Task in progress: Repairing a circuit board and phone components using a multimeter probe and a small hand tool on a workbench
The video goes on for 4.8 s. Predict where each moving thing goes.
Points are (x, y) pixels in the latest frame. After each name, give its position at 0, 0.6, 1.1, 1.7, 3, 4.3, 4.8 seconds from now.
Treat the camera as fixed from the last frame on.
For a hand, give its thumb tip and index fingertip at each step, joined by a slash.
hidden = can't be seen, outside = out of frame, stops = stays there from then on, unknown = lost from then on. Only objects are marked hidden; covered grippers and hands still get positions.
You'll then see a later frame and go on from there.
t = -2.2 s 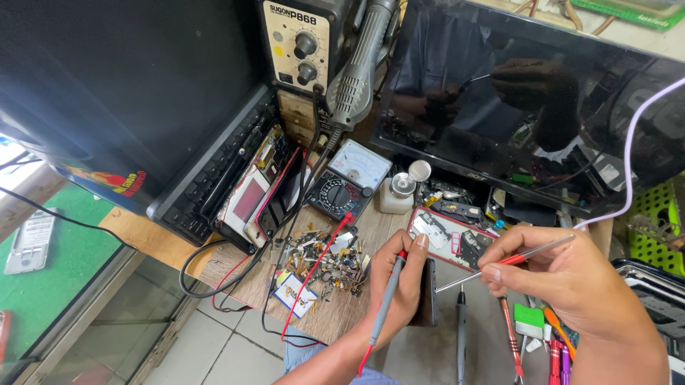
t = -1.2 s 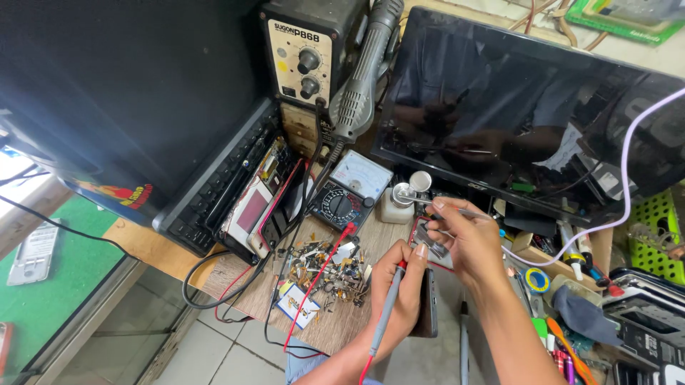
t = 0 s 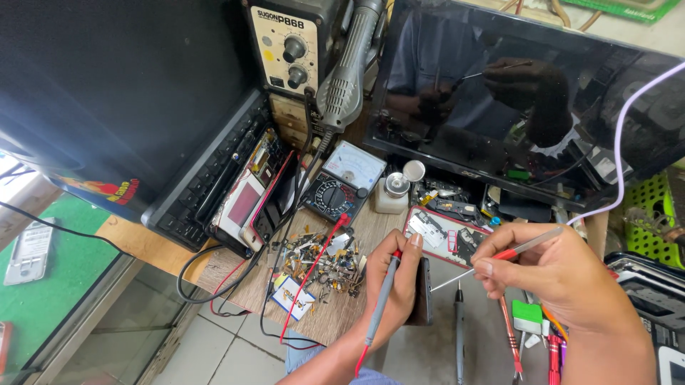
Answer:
metal tweezers with red band: (499, 259) (501, 259) (510, 229) (445, 194) (485, 223) (496, 242) (497, 244)
right hand: (477, 266)/(479, 268) (479, 273)/(476, 265) (488, 239)/(483, 231) (435, 190)/(434, 187) (489, 216)/(473, 225) (488, 241)/(473, 252) (490, 244)/(476, 256)

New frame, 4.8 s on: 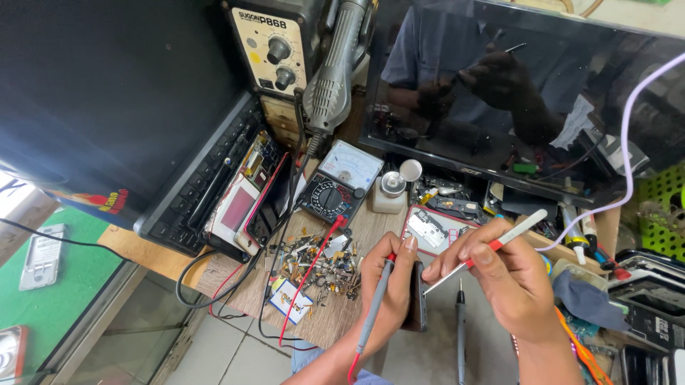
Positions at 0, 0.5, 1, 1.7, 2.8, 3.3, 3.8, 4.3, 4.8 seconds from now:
metal tweezers with red band: (488, 249) (525, 255) (524, 256) (544, 245) (500, 231) (485, 221) (452, 205) (448, 202) (439, 202)
gray and red multimeter probe: (376, 303) (377, 344) (385, 336) (351, 268) (357, 292) (340, 298) (362, 343) (396, 338) (392, 332)
opened smartphone with exposed battery: (418, 296) (420, 343) (427, 334) (409, 324) (424, 340) (409, 328) (406, 327) (434, 341) (433, 335)
left hand: (409, 241)/(396, 272) (423, 286)/(401, 298) (431, 273)/(408, 293) (428, 241)/(411, 280) (417, 258)/(413, 295) (386, 237)/(405, 289) (396, 269)/(407, 306) (438, 290)/(418, 303) (436, 284)/(415, 300)
right hand: (480, 250)/(466, 262) (544, 240)/(513, 252) (540, 245)/(510, 254) (557, 237)/(527, 248) (497, 221)/(489, 232) (474, 215)/(465, 219) (450, 208)/(443, 198) (442, 203)/(435, 195) (435, 204)/(428, 196)

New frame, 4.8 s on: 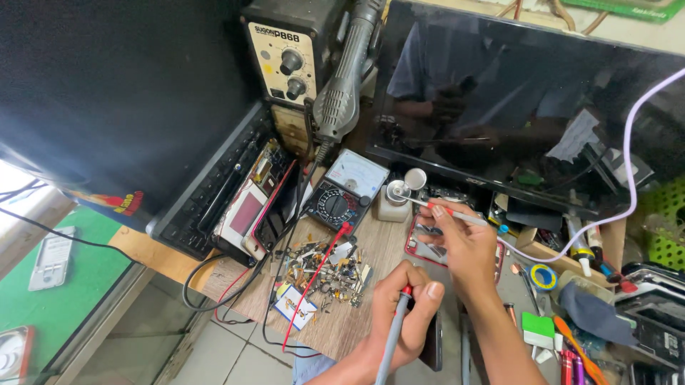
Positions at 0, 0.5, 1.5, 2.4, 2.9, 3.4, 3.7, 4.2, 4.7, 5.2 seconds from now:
metal tweezers with red band: (441, 209) (438, 210) (438, 214) (440, 214) (446, 212) (507, 273) (509, 279) (509, 281) (515, 288) (522, 303)
opened smartphone with exposed battery: (433, 337) (436, 335) (438, 330) (437, 328) (439, 327) (436, 329) (438, 330) (438, 330) (437, 330) (432, 323)
left hand: (437, 286)/(416, 302) (439, 284)/(419, 300) (439, 279)/(418, 297) (438, 277)/(417, 295) (439, 279)/(420, 296) (437, 278)/(418, 296) (437, 279)/(418, 299) (438, 279)/(419, 299) (438, 279)/(418, 299) (431, 273)/(413, 296)
right hand: (437, 211)/(431, 202) (434, 211)/(427, 202) (432, 213)/(425, 205) (433, 214)/(429, 205) (444, 209)/(436, 208) (512, 265)/(488, 278) (508, 280)/(487, 290) (506, 283)/(485, 293) (514, 290)/(488, 298) (525, 302)/(496, 305)

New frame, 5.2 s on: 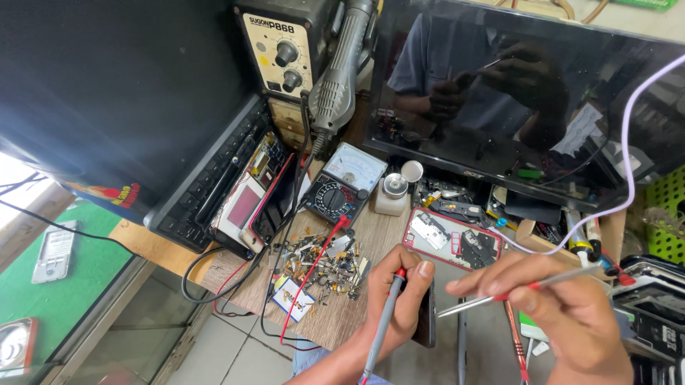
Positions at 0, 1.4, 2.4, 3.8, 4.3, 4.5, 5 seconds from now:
metal tweezers with red band: (516, 292) (465, 211) (488, 262) (441, 198) (435, 200) (445, 204) (477, 251)
opened smartphone with exposed battery: (427, 313) (422, 308) (420, 305) stops
left hand: (427, 264)/(409, 287) (421, 260)/(405, 283) (419, 257)/(402, 282) (415, 258)/(401, 283) (419, 259)/(403, 282) (416, 257)/(401, 281) (414, 255)/(398, 281)
right hand: (519, 291)/(490, 295) (468, 208)/(451, 211) (487, 264)/(466, 268) (437, 200)/(434, 192) (433, 200)/(425, 197) (456, 202)/(445, 204) (479, 246)/(460, 256)

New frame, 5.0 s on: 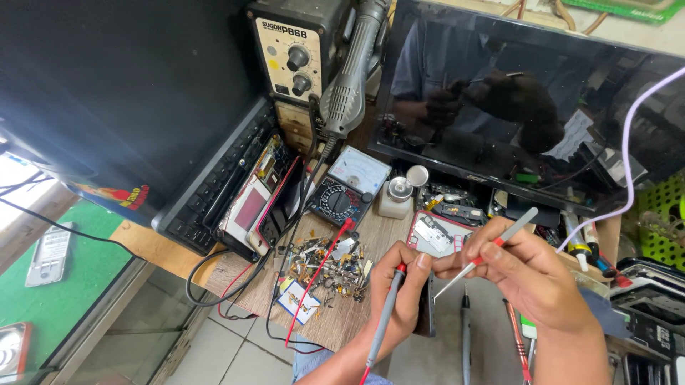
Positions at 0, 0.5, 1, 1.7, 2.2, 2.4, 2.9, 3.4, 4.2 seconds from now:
metal tweezers with red band: (487, 252) (488, 256) (486, 255) (450, 195) (443, 198) (443, 199) (482, 245) (478, 253) (480, 254)
right hand: (488, 248)/(469, 257) (487, 255)/(466, 262) (485, 255)/(465, 262) (448, 196)/(446, 189) (439, 198)/(437, 193) (447, 196)/(440, 199) (485, 239)/(471, 250) (480, 251)/(461, 257) (479, 255)/(465, 257)

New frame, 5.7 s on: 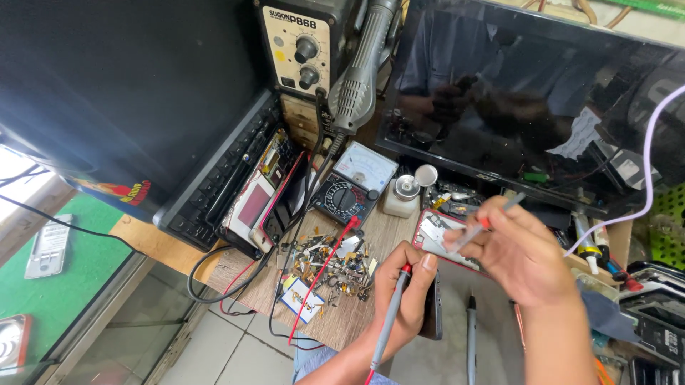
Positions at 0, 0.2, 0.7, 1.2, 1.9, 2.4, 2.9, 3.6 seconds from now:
metal tweezers with red band: (484, 224) (499, 248) (493, 252) (494, 253) (463, 201) (458, 202) (449, 203) (502, 249)
right hand: (494, 216)/(483, 218) (501, 245)/(486, 251) (496, 251)/(479, 255) (495, 252)/(479, 256) (460, 200)/(457, 194) (455, 202)/(454, 196) (444, 206)/(444, 197) (502, 246)/(489, 252)

